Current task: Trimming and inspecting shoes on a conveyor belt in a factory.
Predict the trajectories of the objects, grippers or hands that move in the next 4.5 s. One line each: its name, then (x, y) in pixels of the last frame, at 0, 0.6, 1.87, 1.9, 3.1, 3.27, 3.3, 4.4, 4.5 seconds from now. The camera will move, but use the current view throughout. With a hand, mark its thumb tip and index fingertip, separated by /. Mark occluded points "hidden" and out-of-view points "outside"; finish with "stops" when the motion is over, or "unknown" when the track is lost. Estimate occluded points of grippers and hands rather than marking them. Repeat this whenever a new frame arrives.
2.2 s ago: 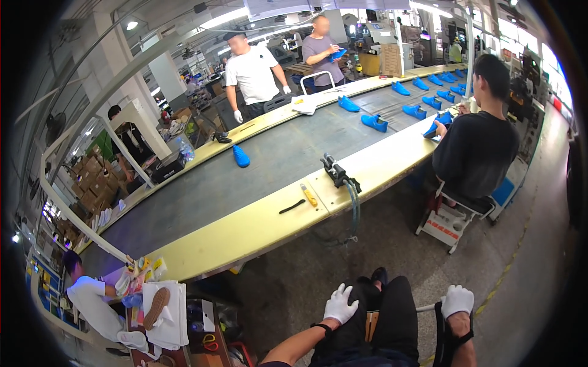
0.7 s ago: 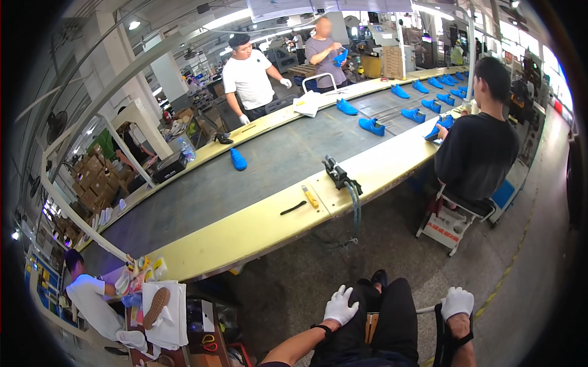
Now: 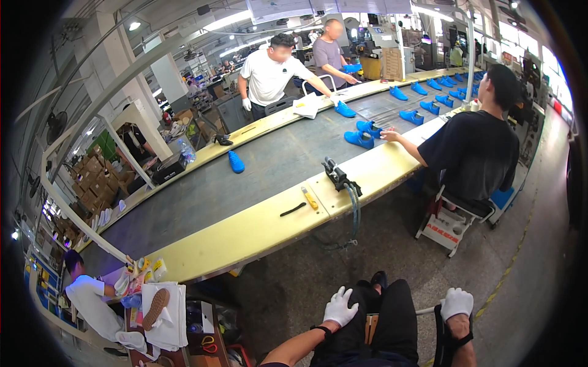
right hand: (443, 303)/(450, 299) (443, 303)/(451, 299) (441, 302)/(448, 300) (441, 302)/(448, 300) (443, 302)/(450, 299) (444, 302)/(451, 299) (444, 302)/(451, 299) (456, 300)/(461, 294) (453, 303)/(459, 296)

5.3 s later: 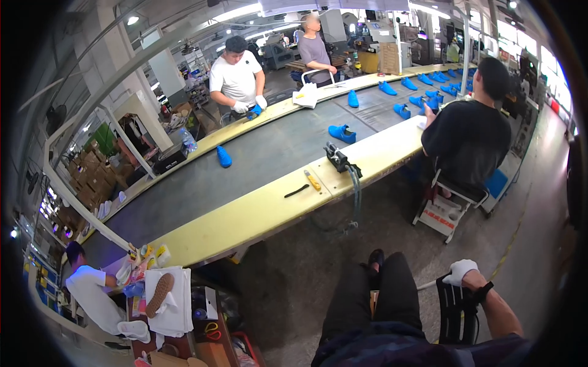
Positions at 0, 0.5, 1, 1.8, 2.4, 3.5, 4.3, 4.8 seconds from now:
clear plastic water bottle with purple label: hidden hidden hidden hidden hidden (229, 273) (337, 270) (341, 269)
left hand: (304, 338)/(304, 337) (299, 342)/(299, 341) (316, 361)/(319, 362) (197, 291)/(193, 299) (196, 297)/(191, 300) (231, 276)/(228, 273) (324, 269)/(324, 253) (323, 260)/(325, 254)
right hand: (445, 281)/(454, 276) (445, 280)/(453, 275) (454, 277)/(461, 271) (455, 281)/(465, 278) (450, 280)/(461, 276) (441, 276)/(449, 267) (337, 290)/(334, 263) (337, 284)/(338, 262)

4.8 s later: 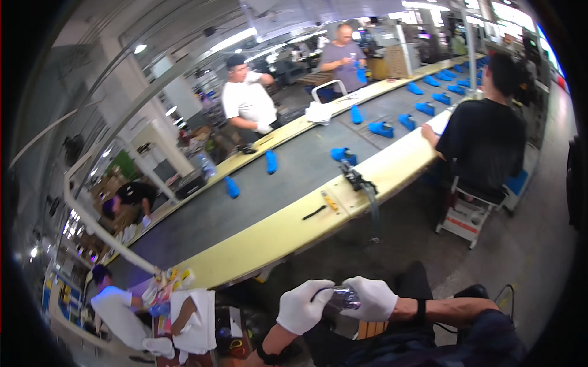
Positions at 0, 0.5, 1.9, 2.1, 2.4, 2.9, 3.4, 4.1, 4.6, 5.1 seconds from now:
clear plastic water bottle with purple label: (346, 297) (341, 297) (340, 300) (340, 301) (343, 294) (343, 295) (335, 303) (311, 306) (295, 306) (272, 283)
purple bottle cap: (316, 295) (313, 292) (312, 297) (309, 298) (295, 303) (322, 342) (336, 348) (327, 351) (321, 351) (308, 349)
left hand: (327, 291)/(329, 284) (319, 295)/(321, 281) (322, 302)/(315, 286) (320, 300)/(311, 292) (304, 303)/(300, 302) (330, 339)/(330, 341) (341, 347)/(336, 342) (328, 348)/(329, 343) (322, 350)/(322, 346) (315, 348)/(310, 341)
right hand: (343, 310)/(345, 289) (339, 310)/(340, 292) (342, 315)/(342, 290) (341, 314)/(342, 292) (344, 310)/(344, 281) (345, 312)/(344, 283) (336, 318)/(333, 292) (319, 321)/(305, 297) (305, 320)/(287, 299) (277, 297)/(259, 268)

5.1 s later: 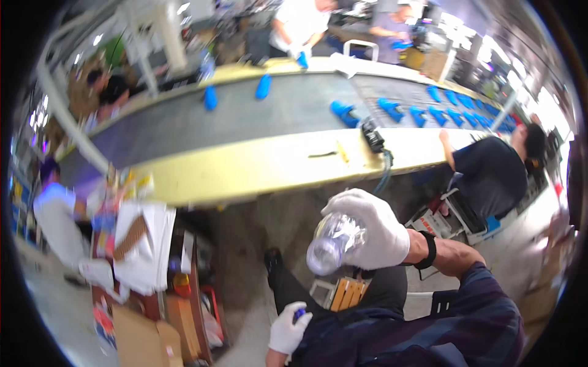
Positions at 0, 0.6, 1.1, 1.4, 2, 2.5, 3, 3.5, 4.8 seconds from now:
clear plastic water bottle with purple label: (338, 234) (524, 239) hidden hidden hidden (540, 248) (533, 247) (550, 248) hidden
purple bottle cap: (300, 314) hidden hidden hidden hidden (353, 298) (352, 299) (345, 294) hidden
left hand: (310, 315)/(302, 305) (330, 299)/(332, 288) (346, 289)/(346, 278) (346, 288)/(347, 275) (345, 296)/(344, 284) (360, 303)/(352, 295) (359, 302)/(361, 292) (351, 297)/(355, 283) (341, 293)/(342, 279)
right hand: (331, 254)/(331, 208) (506, 237)/(534, 210) unknown

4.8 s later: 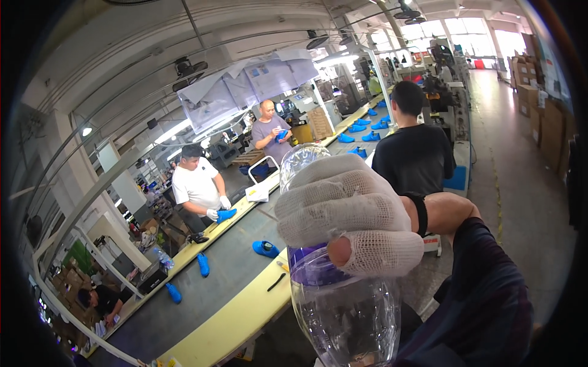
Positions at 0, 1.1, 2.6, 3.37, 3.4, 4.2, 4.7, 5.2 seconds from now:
clear plastic water bottle with purple label: (333, 259) (308, 273) (318, 266) (332, 245) (332, 245) (329, 228) (320, 215) (320, 210)
right hand: (307, 262)/(291, 239) (300, 293)/(278, 261) (310, 271)/(294, 264) (335, 269)/(292, 233) (336, 270)/(292, 231) (307, 248)/(265, 188) (248, 209)/(269, 197) (281, 223)/(277, 191)

